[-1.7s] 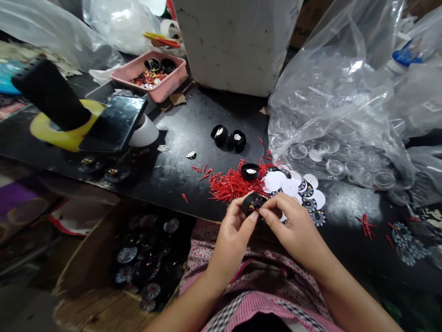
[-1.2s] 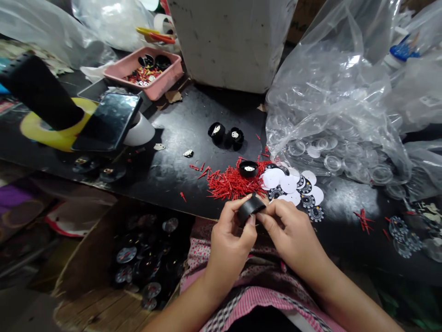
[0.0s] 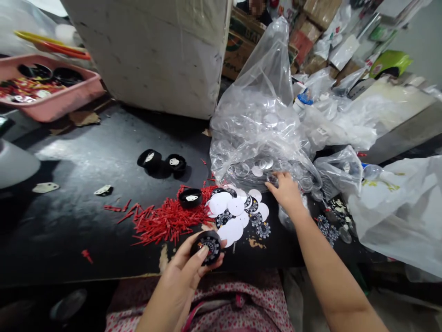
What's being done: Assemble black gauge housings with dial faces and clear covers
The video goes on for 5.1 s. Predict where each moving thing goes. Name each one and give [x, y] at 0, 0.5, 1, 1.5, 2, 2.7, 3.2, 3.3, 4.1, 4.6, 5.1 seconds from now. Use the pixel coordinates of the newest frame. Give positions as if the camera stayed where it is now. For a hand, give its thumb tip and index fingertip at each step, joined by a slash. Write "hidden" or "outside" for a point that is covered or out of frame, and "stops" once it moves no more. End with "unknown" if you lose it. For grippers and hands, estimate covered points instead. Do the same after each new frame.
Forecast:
black gauge housing: [207, 247] [200, 244] [195, 259] hidden hidden hidden hidden hidden hidden hidden hidden
black gauge housing: [191, 197] [191, 197] [191, 197] [190, 205] [195, 254] [197, 234] [204, 242] [207, 242] [143, 267] [155, 255] [184, 242]
printed dial face: hidden hidden hidden hidden [244, 214] [211, 238] [206, 244] [208, 244] [142, 269] [152, 258] [183, 242]
clear round cover: [274, 181] [200, 241] [196, 253] hidden hidden hidden hidden hidden hidden hidden hidden
left hand: [206, 241]/[208, 233] [201, 238]/[208, 221] [195, 275]/[198, 248] [125, 288]/[143, 263] [174, 246]/[190, 239] [186, 236]/[196, 225] [200, 247]/[204, 226] [202, 248]/[206, 228] [139, 270]/[144, 256] [144, 258]/[145, 235] [182, 251]/[183, 236]
right hand: [270, 178]/[272, 174] [209, 240]/[198, 222] [196, 231]/[202, 246] [174, 219]/[180, 188] [237, 216]/[239, 200] [213, 231]/[213, 234] [208, 234]/[216, 239] [210, 234]/[218, 238] [188, 233]/[191, 234] [183, 245]/[189, 250] [191, 246]/[194, 255]

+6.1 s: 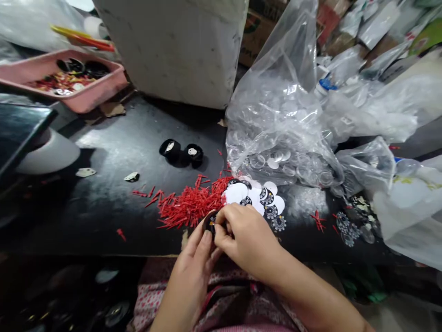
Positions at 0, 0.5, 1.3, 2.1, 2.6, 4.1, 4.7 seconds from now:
black gauge housing: [212, 224] [218, 231] [217, 241] hidden hidden hidden hidden
black gauge housing: [170, 149] [170, 149] [170, 149] [170, 149] [167, 177] [223, 230] [188, 246]
printed dial face: hidden hidden hidden hidden [246, 203] [224, 232] [188, 248]
clear round cover: hidden [261, 162] [216, 236] hidden hidden hidden hidden
left hand: [210, 228]/[212, 217] [219, 228]/[220, 218] [223, 246]/[225, 223] [133, 212]/[134, 190] [155, 170]/[163, 164] [224, 237]/[225, 220] [186, 249]/[187, 238]
right hand: [219, 225]/[218, 229] [264, 166]/[257, 160] [216, 212]/[223, 232] [193, 245]/[197, 257] [236, 210]/[234, 200] [226, 225]/[232, 222] [217, 213]/[217, 215]

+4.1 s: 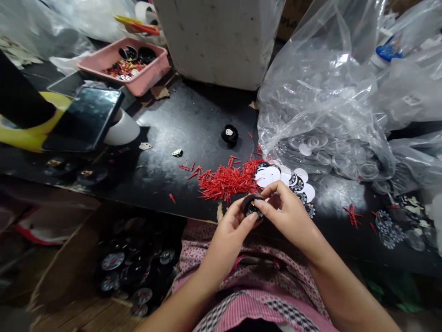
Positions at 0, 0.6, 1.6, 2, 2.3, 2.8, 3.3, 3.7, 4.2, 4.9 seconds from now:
black gauge housing: [253, 207] [223, 215] [226, 204] [227, 196] [238, 201] [236, 205] [241, 199] [245, 201] [247, 202] [251, 213]
printed dial face: [255, 208] [224, 216] [227, 204] [228, 195] [239, 200] [242, 201] [245, 202] [248, 202] [248, 202] hidden
clear round cover: hidden hidden hidden hidden hidden hidden hidden hidden [307, 151] [250, 209]
left hand: [255, 212]/[255, 198] [223, 216]/[223, 208] [222, 205]/[226, 195] [228, 200]/[228, 187] [240, 205]/[240, 192] [238, 210]/[238, 200] [237, 204]/[240, 192] [241, 205]/[239, 188] [239, 199]/[243, 191] [258, 216]/[258, 196]
right hand: [257, 202]/[263, 200] [247, 191]/[247, 193] [244, 199]/[247, 203] [244, 204]/[245, 211] [246, 203]/[248, 211] [245, 211]/[252, 223] [246, 202]/[244, 208] [274, 172]/[272, 176] [302, 149]/[300, 146] [254, 188]/[257, 206]

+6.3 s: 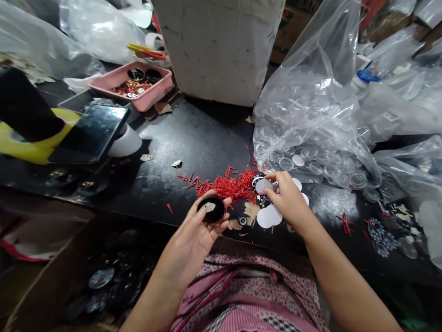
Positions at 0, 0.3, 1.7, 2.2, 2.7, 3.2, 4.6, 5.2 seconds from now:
black gauge housing: [211, 209] [230, 211] [232, 223] [230, 207] [232, 212] [237, 206] [243, 209] [246, 208]
printed dial face: [264, 186] [271, 188] [233, 223] [230, 206] [233, 212] [238, 204] [245, 208] [248, 208]
red gauge needle: hidden hidden hidden [243, 202] [246, 206] [238, 210] hidden [247, 209]
left hand: [207, 204]/[213, 193] [224, 204]/[232, 197] [233, 224]/[232, 212] [228, 207]/[233, 200] [229, 210]/[228, 199] [238, 207]/[238, 198] [244, 215]/[242, 198] [240, 206]/[245, 198]
right hand: [265, 188]/[264, 179] [271, 189]/[267, 180] [257, 201]/[256, 204] [246, 203]/[247, 206] [249, 208]/[250, 211] [242, 212]/[242, 218] [251, 212]/[248, 215] [282, 166]/[284, 163]

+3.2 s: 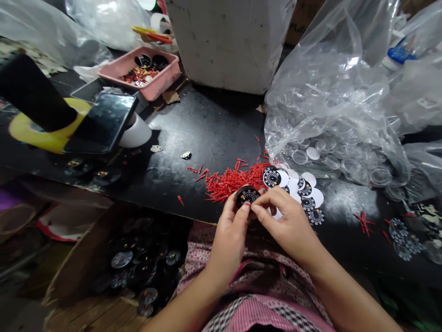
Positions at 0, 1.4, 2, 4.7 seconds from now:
black gauge housing: [247, 199] [255, 203] [258, 202] hidden
printed dial face: [249, 198] [257, 203] [259, 202] hidden
red gauge needle: [249, 204] hidden [258, 203] hidden
small bunch of dark dial faces: [403, 239] [403, 239] [403, 239] [440, 238]
left hand: [249, 201]/[248, 191] [255, 209]/[253, 192] [251, 201]/[256, 192] [315, 287]/[306, 278]
right hand: [254, 206]/[253, 213] [263, 206]/[260, 210] [295, 159]/[297, 155] [401, 236]/[395, 213]

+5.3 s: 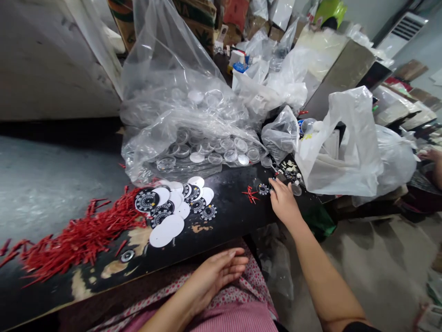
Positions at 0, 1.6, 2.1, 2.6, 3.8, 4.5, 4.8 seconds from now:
left hand: [238, 248]/[243, 251] [199, 268]/[204, 282] unknown

